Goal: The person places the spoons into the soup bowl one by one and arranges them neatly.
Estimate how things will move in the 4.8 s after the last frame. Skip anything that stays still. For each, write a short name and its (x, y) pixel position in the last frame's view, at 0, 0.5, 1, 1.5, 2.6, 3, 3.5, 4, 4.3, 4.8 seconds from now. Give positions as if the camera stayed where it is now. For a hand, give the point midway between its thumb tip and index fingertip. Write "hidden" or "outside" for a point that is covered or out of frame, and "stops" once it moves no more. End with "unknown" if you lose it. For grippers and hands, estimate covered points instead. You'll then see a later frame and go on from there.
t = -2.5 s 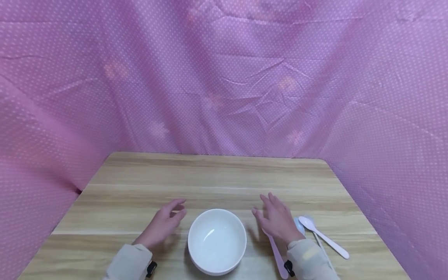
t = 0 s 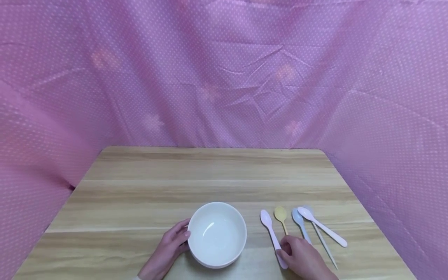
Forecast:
pink plastic spoon: (274, 239) (272, 238) (271, 239) (270, 237) (272, 227) (272, 224) (273, 221) stops
right hand: (275, 250) (273, 251) (274, 253) (275, 253) (276, 235) (277, 229) (279, 224) (279, 221) stops

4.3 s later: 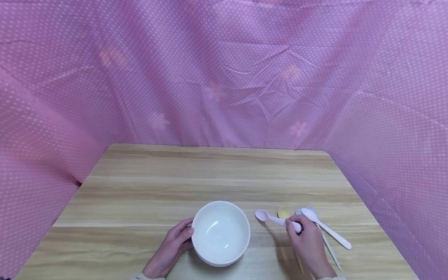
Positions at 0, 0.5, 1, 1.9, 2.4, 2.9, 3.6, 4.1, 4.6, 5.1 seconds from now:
pink plastic spoon: (279, 221) (277, 220) (277, 218) (274, 217) (272, 218) (269, 218) (266, 219) (261, 223) (255, 226) (246, 230)

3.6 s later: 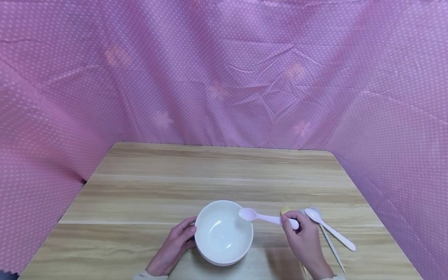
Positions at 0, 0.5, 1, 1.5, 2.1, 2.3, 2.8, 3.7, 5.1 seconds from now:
pink plastic spoon: (269, 219) (264, 222) (258, 225) (249, 229) (241, 232) (239, 232) (234, 233) stops
right hand: (279, 217) (273, 220) (266, 222) (257, 225) (250, 227) (247, 227) (246, 227) (268, 229) (288, 238)

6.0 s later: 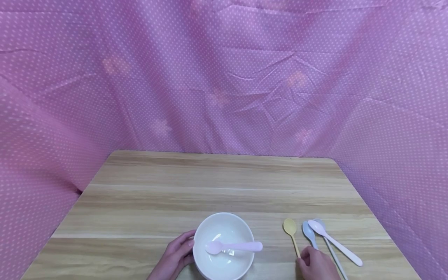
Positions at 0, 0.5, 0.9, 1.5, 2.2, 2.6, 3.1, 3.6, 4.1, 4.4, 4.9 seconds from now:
yellow plastic spoon: (297, 249) (295, 249) (289, 248) (287, 243) (285, 237) (285, 234) (283, 232) (280, 231) (276, 233) (272, 233) (268, 235)
right hand: (296, 259) (296, 262) (294, 262) (291, 253) (291, 244) (291, 242) (290, 241) (287, 239) (282, 240) (280, 241) (275, 241)

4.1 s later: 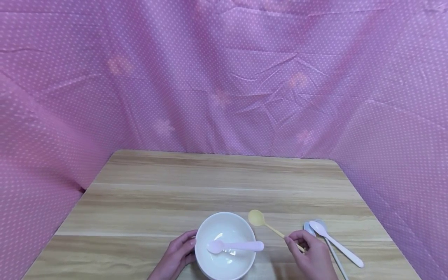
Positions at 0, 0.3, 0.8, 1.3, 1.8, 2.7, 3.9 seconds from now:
yellow plastic spoon: (277, 232) (273, 232) (269, 234) (263, 237) (255, 242) (246, 250) (240, 256)
right hand: (283, 239) (281, 240) (276, 240) (270, 242) (262, 246) (253, 253) (247, 254)

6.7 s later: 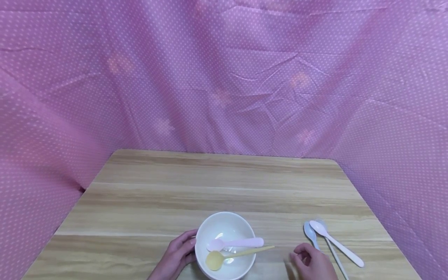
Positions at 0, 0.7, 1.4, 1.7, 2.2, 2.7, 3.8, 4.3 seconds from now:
right hand: (288, 253) (306, 256) (317, 266) (319, 267) (320, 267) (319, 268) (316, 269) (315, 269)

